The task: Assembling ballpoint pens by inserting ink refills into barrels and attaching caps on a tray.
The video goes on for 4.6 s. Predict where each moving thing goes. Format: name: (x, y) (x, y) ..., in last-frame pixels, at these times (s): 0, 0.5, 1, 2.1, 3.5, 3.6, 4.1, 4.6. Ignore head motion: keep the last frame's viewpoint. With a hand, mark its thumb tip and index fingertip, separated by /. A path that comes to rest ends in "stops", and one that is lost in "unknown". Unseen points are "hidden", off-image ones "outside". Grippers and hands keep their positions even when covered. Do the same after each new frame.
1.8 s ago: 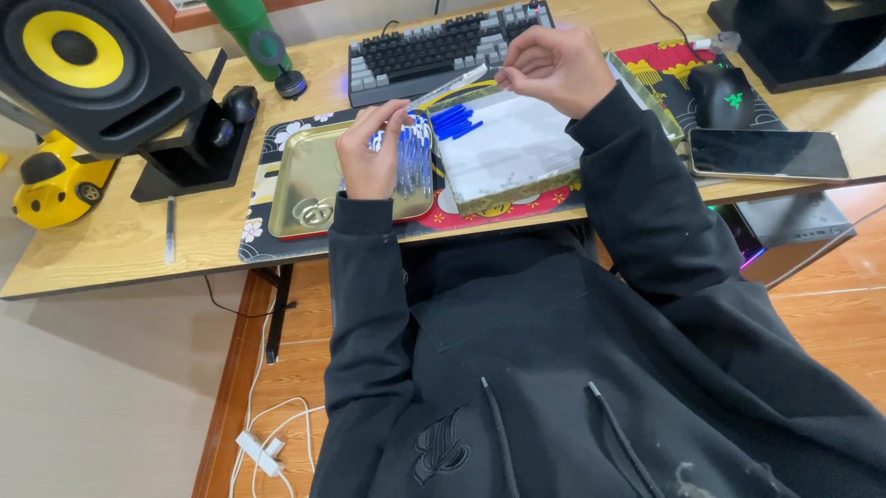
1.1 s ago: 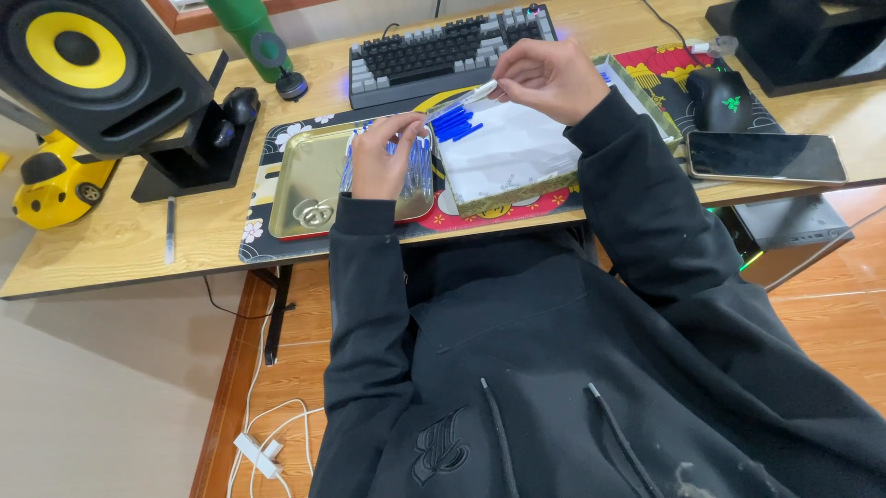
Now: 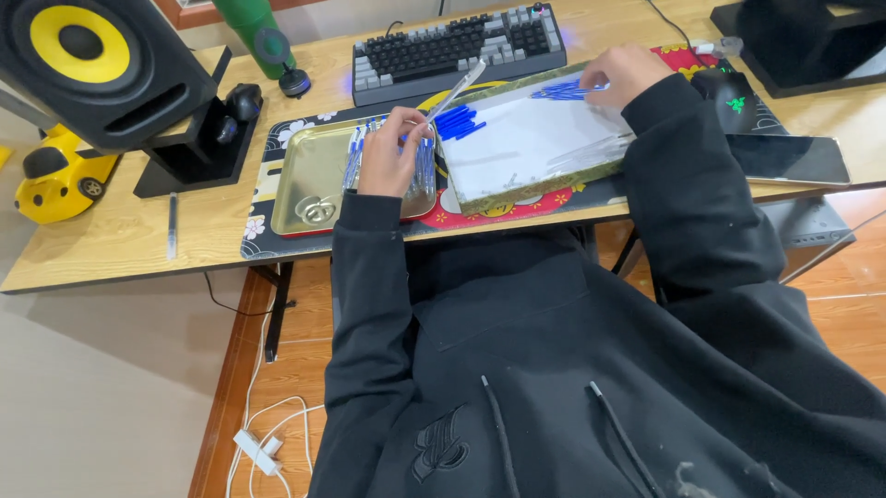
clear pen barrel with white clip: (453, 93) (460, 105) (465, 105) (466, 106) (450, 127) (454, 116) (456, 111) (458, 123)
blue ink refill: hidden hidden (579, 88) (550, 74) hidden hidden hidden hidden
left hand: (428, 128)/(426, 123) (431, 131)/(431, 128) (433, 131)/(432, 128) (433, 134)/(433, 128) (441, 152)/(433, 148) (442, 147)/(432, 143) (438, 142)/(426, 139) (434, 137)/(426, 136)
right hand: (582, 96)/(583, 88) (588, 100)/(594, 100) (590, 100)/(596, 98) (546, 76)/(544, 75) (454, 97)/(426, 72) (465, 74)/(437, 41) (482, 140)/(472, 127) (486, 133)/(487, 122)

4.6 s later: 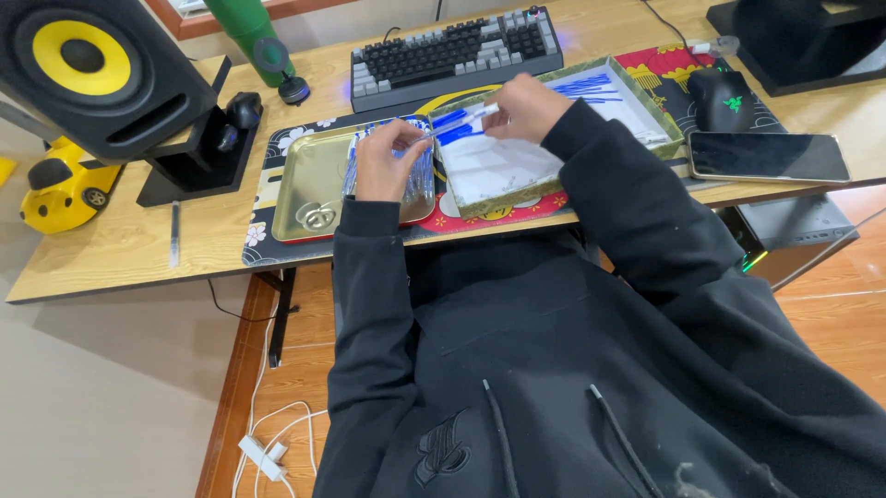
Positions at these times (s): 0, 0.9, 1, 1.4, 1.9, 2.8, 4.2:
clear pen barrel with white clip: (457, 125) (443, 107) (444, 105) (444, 105) (444, 106) (448, 108) (457, 112)
blue pen plunger cap: (496, 113) (498, 69) (498, 68) (497, 72) (498, 71) (503, 72) (485, 95)
right hand: (485, 134)/(486, 123) (515, 58)/(511, 55) (514, 59)/(510, 54) (512, 63)/(508, 59) (515, 60)/(509, 56) (516, 62)/(507, 55) (499, 91)/(482, 88)

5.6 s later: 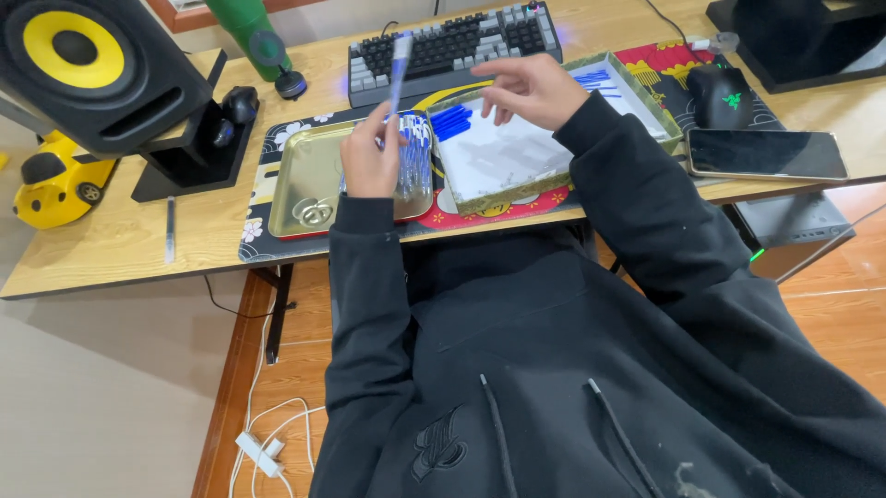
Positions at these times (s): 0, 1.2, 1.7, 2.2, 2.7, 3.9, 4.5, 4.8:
clear pen barrel with white clip: (396, 86) (372, 145) (375, 146) hidden hidden hidden hidden hidden
clear pen barrel with white clip: hidden hidden hidden hidden (482, 97) (457, 48) (459, 48) (461, 34)
left hand: (394, 117)/(396, 102) (364, 119)/(365, 123) (373, 118)/(375, 117) (400, 75)/(413, 68) (477, 103)/(479, 98) (425, 68)/(426, 58) (424, 68)/(427, 60) (421, 62)/(428, 51)
right hand: (486, 91)/(470, 72) (567, 151)/(565, 148) (565, 148)/(560, 148) (498, 110)/(500, 94) (489, 110)/(482, 83) (468, 200)/(461, 201) (467, 196)/(467, 193) (502, 70)/(506, 65)

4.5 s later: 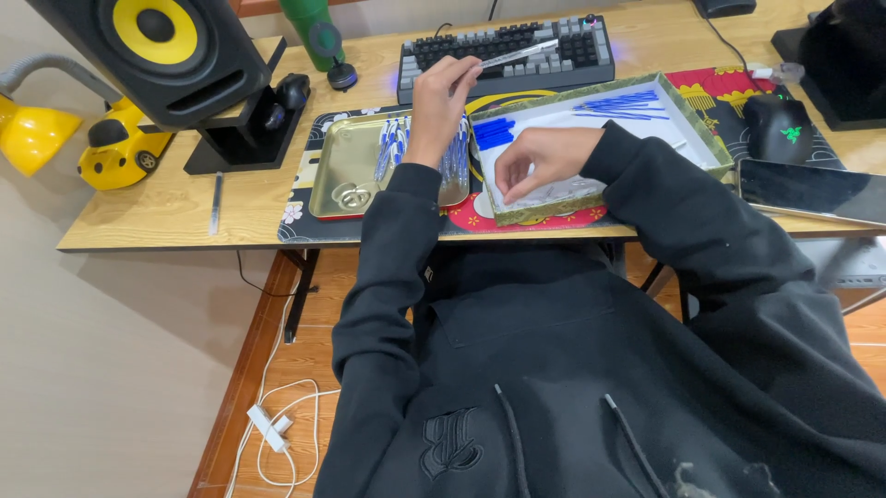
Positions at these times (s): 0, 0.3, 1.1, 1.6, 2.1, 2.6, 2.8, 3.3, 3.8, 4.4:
clear pen barrel with white clip: (515, 55) (519, 42) (528, 54) (530, 61) (508, 122) (528, 127) (532, 130) stops
left hand: (478, 72)/(482, 65) (476, 66)/(484, 56) (484, 72)/(492, 62) (490, 79)/(493, 63) (484, 87)/(490, 93) (500, 108)/(503, 109) (503, 114)/(506, 111) (503, 118)/(506, 115) (507, 126)/(509, 123) (507, 137)/(510, 131)
right hand: (506, 201)/(506, 199) (556, 82)/(560, 76) (586, 46)/(592, 37) (580, 49)/(579, 46) (571, 78)/(567, 72) (621, 145)/(629, 140) (623, 152)/(632, 148) (617, 149)/(625, 146) (604, 133)/(614, 135) (595, 120)/(596, 120)

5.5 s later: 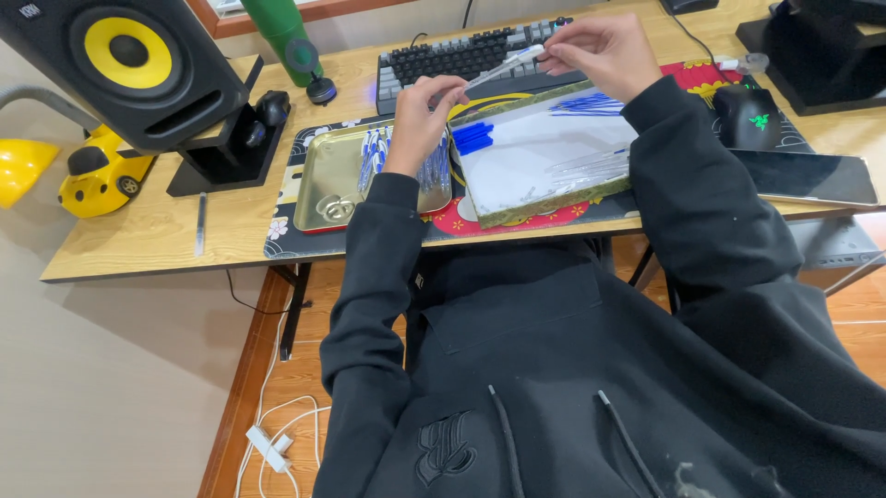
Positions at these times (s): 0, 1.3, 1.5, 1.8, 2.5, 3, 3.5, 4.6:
left hand: (460, 90)/(470, 86) (459, 90)/(466, 85) (458, 89)/(466, 83) (455, 87)/(463, 81) (454, 92)/(461, 87) (454, 93)/(461, 88) (455, 93)/(462, 89) (472, 109)/(474, 109)
right hand: (548, 50)/(544, 44) (542, 55)/(534, 51) (542, 54)/(534, 49) (547, 48)/(539, 44) (542, 61)/(536, 60) (543, 62)/(533, 56) (539, 66)/(529, 62) (569, 105)/(570, 100)

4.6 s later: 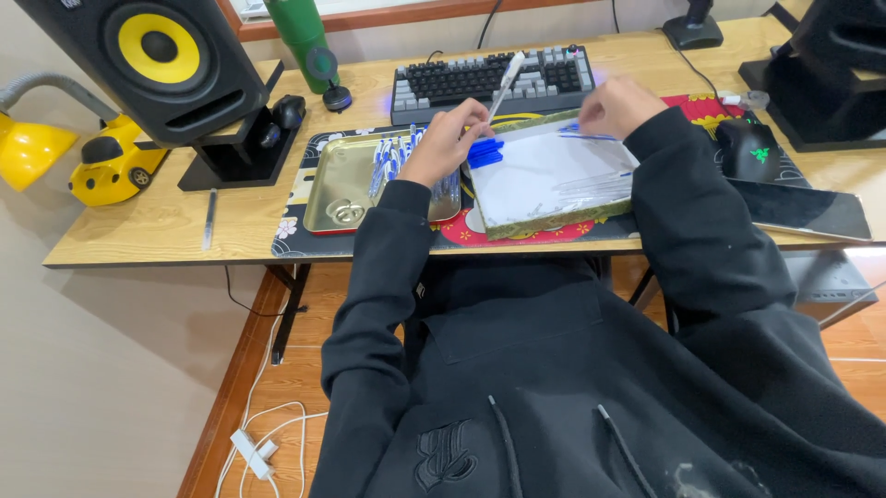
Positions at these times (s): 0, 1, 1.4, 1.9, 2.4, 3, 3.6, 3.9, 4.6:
clear pen barrel with white clip: (503, 90) (511, 100) (510, 100) (512, 102) (517, 114) (511, 101) stops
blue ink refill: (587, 134) (578, 84) (588, 64) (594, 61) (564, 91) (511, 101) stops
right hand: (577, 129)/(579, 124) (565, 89)/(560, 92) (577, 55)/(569, 60) (582, 48)/(573, 59) (550, 93)/(551, 94) (505, 157)/(497, 142) (501, 174)/(492, 168) (514, 170)/(507, 163) (561, 76)/(559, 70)

